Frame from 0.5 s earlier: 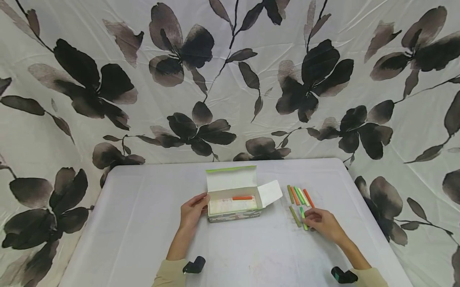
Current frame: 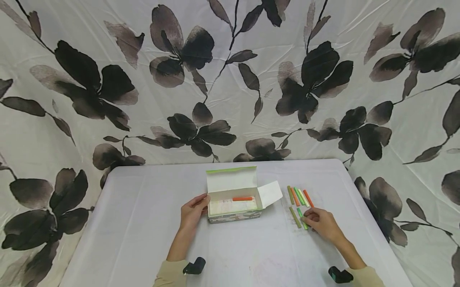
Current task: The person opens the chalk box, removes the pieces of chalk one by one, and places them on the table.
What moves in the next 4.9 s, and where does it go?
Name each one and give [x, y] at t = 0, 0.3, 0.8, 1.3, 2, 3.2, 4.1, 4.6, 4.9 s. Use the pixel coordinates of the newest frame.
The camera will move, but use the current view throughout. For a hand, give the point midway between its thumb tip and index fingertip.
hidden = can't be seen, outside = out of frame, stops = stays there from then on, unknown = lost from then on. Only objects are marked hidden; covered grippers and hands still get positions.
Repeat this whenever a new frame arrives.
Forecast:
right hand: [295, 216] [296, 208] [292, 193] [275, 184] [246, 188] [224, 209] [226, 211] [227, 204] [230, 198]

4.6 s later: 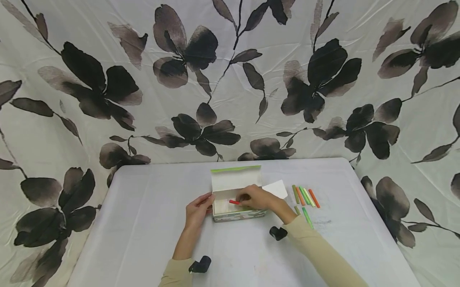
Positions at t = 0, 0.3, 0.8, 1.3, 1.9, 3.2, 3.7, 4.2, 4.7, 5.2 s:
red chalk stick: [238, 203] [242, 198] [257, 194] [275, 193] [297, 202] [314, 218] stops
right hand: [231, 204] [235, 198] [249, 193] [266, 194] [287, 200] [305, 216] [306, 210] [304, 198] [292, 186] [271, 181]

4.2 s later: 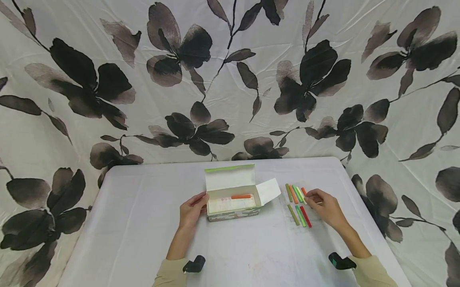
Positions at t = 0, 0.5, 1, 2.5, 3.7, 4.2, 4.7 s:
right hand: [297, 196] [286, 184] [265, 179] [232, 197] [231, 200] [234, 197] [239, 189]

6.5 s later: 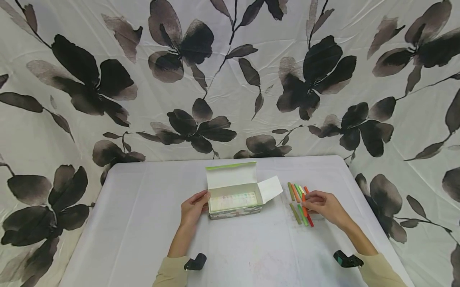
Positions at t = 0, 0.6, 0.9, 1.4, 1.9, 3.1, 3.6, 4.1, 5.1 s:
orange chalk stick: [304, 205] [315, 215] stops
right hand: [296, 200] [306, 211] [305, 213] [306, 210] [301, 194] [255, 180] [238, 188] [225, 200] [226, 208]

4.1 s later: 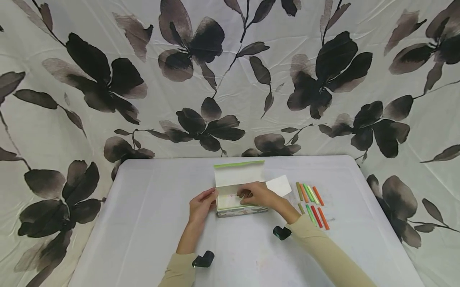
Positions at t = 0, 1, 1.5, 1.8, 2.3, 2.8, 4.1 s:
light green chalk stick: hidden hidden [239, 202] [246, 198] [259, 191] [275, 192] [318, 208]
right hand: [233, 199] [234, 207] [232, 200] [234, 196] [247, 188] [264, 186] [307, 200]

